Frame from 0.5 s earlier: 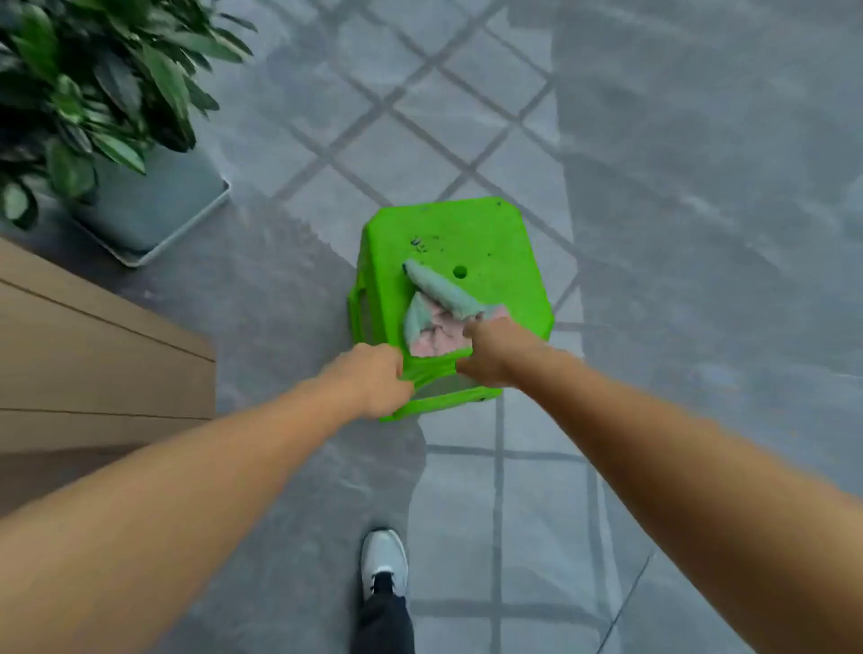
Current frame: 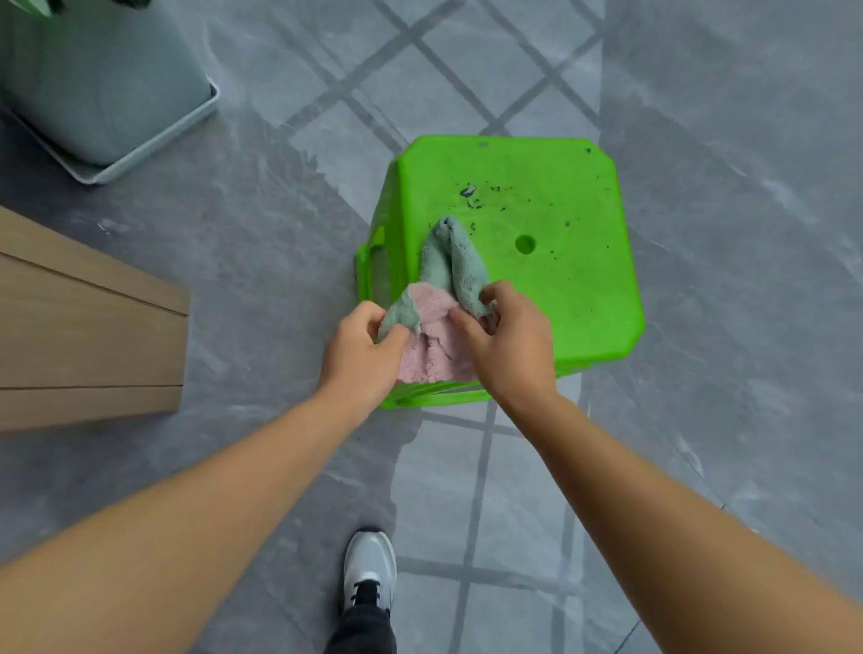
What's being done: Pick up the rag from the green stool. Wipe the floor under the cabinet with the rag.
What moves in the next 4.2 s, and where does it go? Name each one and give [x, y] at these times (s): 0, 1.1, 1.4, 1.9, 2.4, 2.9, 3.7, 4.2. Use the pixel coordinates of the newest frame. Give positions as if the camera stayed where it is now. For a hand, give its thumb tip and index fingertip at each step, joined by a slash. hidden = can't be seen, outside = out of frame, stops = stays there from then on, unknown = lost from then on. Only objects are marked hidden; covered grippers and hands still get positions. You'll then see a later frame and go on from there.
green and pink rag: [438, 307] [207, 403] [203, 409] [198, 374] [208, 323] [194, 395] [193, 402] [220, 335]
left hand: [401, 328]/[389, 342] [203, 455]/[206, 441] [201, 466]/[151, 455] [193, 488]/[137, 488] [203, 485]/[143, 483] stops
right hand: [453, 308]/[477, 300] [254, 349]/[253, 329] [190, 421]/[212, 366] [184, 400]/[196, 337] [197, 352]/[209, 288] [198, 432]/[187, 372] [197, 439]/[192, 378] [227, 346]/[205, 314]

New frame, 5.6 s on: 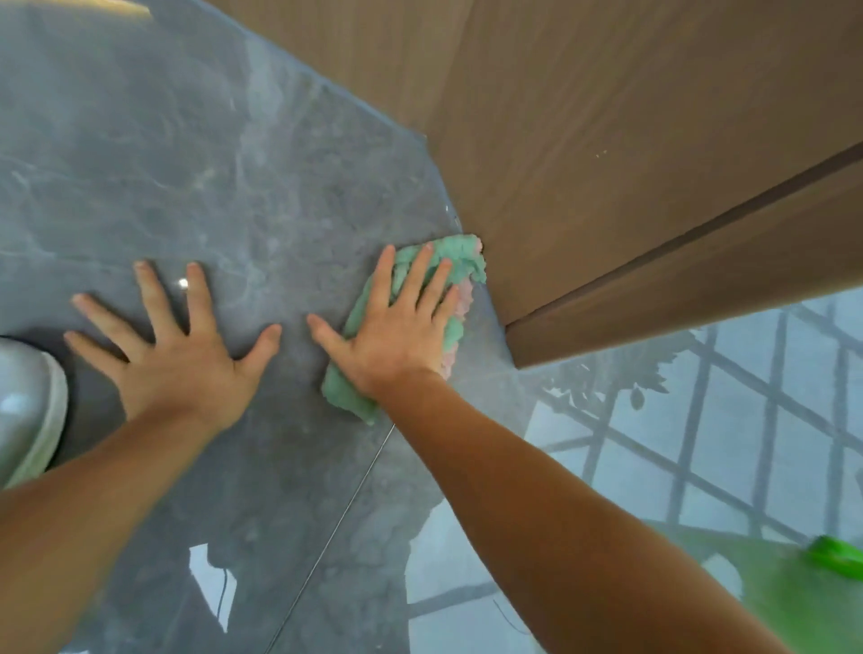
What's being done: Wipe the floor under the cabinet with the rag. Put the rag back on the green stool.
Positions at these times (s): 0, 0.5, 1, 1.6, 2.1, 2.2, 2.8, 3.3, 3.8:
green and pink rag: [402, 318] [440, 323] [417, 207] [448, 272] [294, 83] [242, 59] [435, 223] [466, 425] hidden
left hand: [280, 329]/[199, 276] [271, 324]/[199, 275] [271, 343]/[194, 276] [268, 330]/[191, 277] [274, 341]/[198, 287] [275, 342]/[200, 286] [273, 331]/[198, 284] [375, 314]/[340, 338] unknown
right hand: [316, 321]/[393, 253] [385, 331]/[430, 260] [357, 252]/[379, 179] [386, 325]/[417, 256] [224, 123]/[257, 63] [159, 83]/[191, 23] [372, 250]/[409, 186] [496, 398]/[490, 369] unknown

